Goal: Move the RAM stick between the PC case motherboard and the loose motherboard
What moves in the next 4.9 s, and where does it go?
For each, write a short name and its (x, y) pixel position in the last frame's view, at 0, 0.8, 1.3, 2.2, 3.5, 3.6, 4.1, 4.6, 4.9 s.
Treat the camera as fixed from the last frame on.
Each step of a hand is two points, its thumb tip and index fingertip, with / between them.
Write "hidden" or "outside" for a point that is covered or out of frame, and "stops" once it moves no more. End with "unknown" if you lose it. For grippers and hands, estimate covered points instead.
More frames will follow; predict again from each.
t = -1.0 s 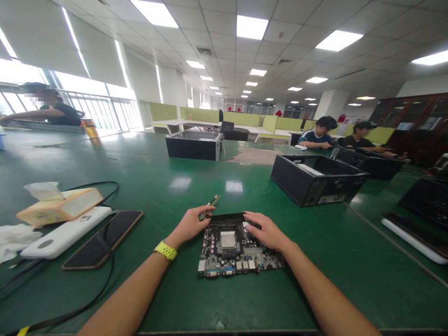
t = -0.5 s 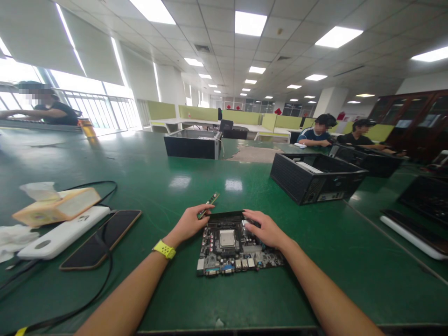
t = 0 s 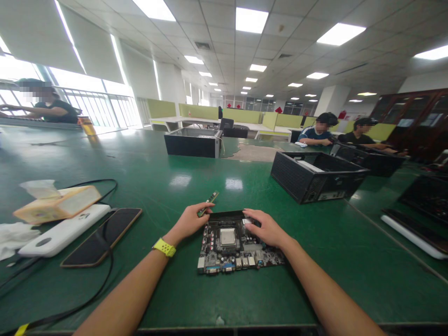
green RAM stick: (209, 203) (208, 203) (209, 202) (208, 203) (212, 190) (237, 208) hidden hidden hidden
black motherboard: (238, 244) (238, 244) (238, 245) (239, 244) (239, 244) (242, 243) (240, 236) (210, 209) (163, 186)
left hand: (208, 216)/(215, 207) (207, 216)/(214, 206) (209, 215)/(215, 206) (209, 213)/(214, 206) (215, 213)/(220, 201) (233, 235)/(241, 223) (258, 267)/(258, 251) (225, 221)/(220, 220) (170, 193)/(166, 193)
right hand: (248, 226)/(242, 213) (247, 227)/(242, 215) (248, 227)/(242, 215) (248, 227)/(242, 214) (250, 218)/(246, 211) (258, 209)/(254, 206) (276, 199)/(273, 200) (275, 200)/(270, 200) (270, 202)/(265, 203)

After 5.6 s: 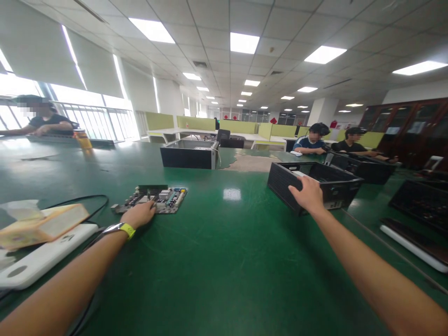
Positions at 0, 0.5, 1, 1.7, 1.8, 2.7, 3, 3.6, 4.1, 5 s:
green RAM stick: hidden hidden (184, 177) (239, 166) (243, 177) hidden hidden hidden hidden (191, 138)
open black PC case with blue fan: (314, 187) (312, 185) (302, 195) hidden hidden (235, 259) stops
left hand: (155, 208)/(154, 206) (158, 207)/(155, 204) (191, 191)/(188, 182) (238, 181)/(236, 179) (239, 187)/(236, 188) (222, 230)/(225, 230) (220, 229)/(225, 227) (223, 227)/(228, 224) (225, 230)/(228, 223) (199, 161)/(198, 155)
right hand: (291, 187)/(296, 180) (298, 184)/(306, 179) (279, 199)/(286, 191) unknown

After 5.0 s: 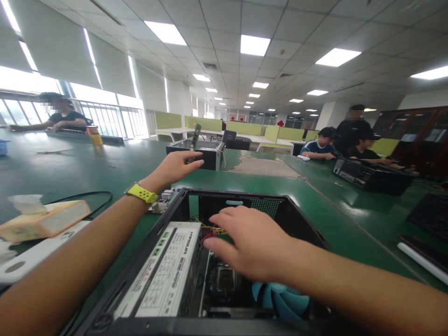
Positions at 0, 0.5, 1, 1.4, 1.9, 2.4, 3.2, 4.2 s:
green RAM stick: (195, 139) (147, 181) hidden hidden hidden hidden (224, 210) (221, 227)
black motherboard: (162, 201) (158, 199) (156, 199) (156, 199) (179, 207) (236, 253) (252, 272) (254, 272)
open black PC case with blue fan: (234, 273) (266, 239) (291, 213) (306, 196) (317, 188) stops
left hand: (202, 164)/(201, 157) (160, 195)/(150, 191) (161, 206)/(157, 203) (159, 206)/(156, 206) (182, 214)/(180, 214) (246, 282)/(243, 267) (230, 244)/(228, 217) (229, 248)/(228, 225)

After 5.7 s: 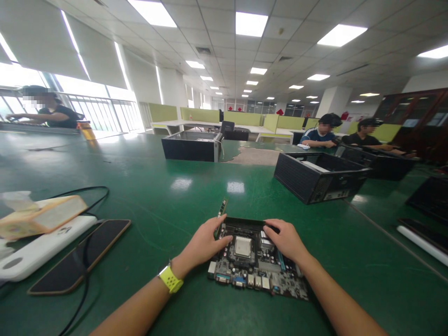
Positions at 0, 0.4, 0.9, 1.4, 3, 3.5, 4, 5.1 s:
black motherboard: (255, 259) (255, 260) (255, 261) (257, 254) (166, 189) (167, 186) (165, 182) (160, 187)
open black PC case with blue fan: (319, 177) (319, 177) (319, 177) (319, 177) (317, 175) (317, 173) (317, 172) (249, 229)
left hand: (229, 237)/(227, 215) (229, 237)/(227, 215) (228, 236)/(227, 214) (279, 308)/(287, 284) (173, 195)/(177, 189) (176, 192)/(177, 189) (175, 194)/(177, 187) (238, 201)/(238, 200)
right hand: (266, 227)/(263, 223) (266, 228)/(263, 223) (266, 227)/(263, 223) (271, 220)/(268, 213) (312, 175)/(321, 169) unknown

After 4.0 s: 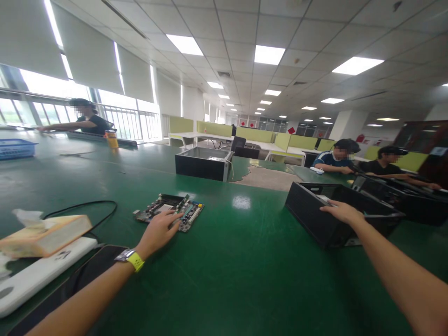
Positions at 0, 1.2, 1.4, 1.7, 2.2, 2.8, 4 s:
open black PC case with blue fan: (338, 212) (259, 295) stops
left hand: (181, 224)/(183, 214) (248, 251)/(248, 247) (256, 259)/(256, 250) (246, 273)/(247, 256) (240, 284)/(245, 262) (243, 293)/(243, 271) (249, 289)/(248, 266)
right hand: (322, 206)/(329, 201) (273, 268)/(273, 261) (272, 269)/(272, 262) (273, 272)/(274, 265) (268, 269)/(276, 262) (267, 265)/(276, 263) (268, 265)/(278, 263)

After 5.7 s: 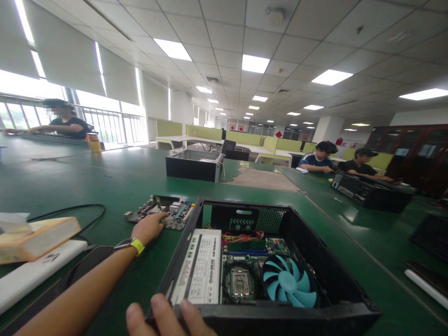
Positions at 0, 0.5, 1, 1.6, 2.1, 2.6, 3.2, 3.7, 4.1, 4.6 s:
green RAM stick: hidden hidden (159, 206) (160, 207) (190, 224) (203, 227) (220, 231) (224, 234) stops
black motherboard: (162, 212) (163, 212) (163, 211) (164, 213) (186, 225) (212, 247) (256, 285) stops
open black PC case with blue fan: hidden (254, 265) (281, 239) (317, 214) (323, 208) stops
left hand: (161, 223)/(167, 215) (159, 224)/(168, 215) (158, 226)/(168, 215) (157, 225)/(168, 216) (188, 242)/(199, 235) unknown

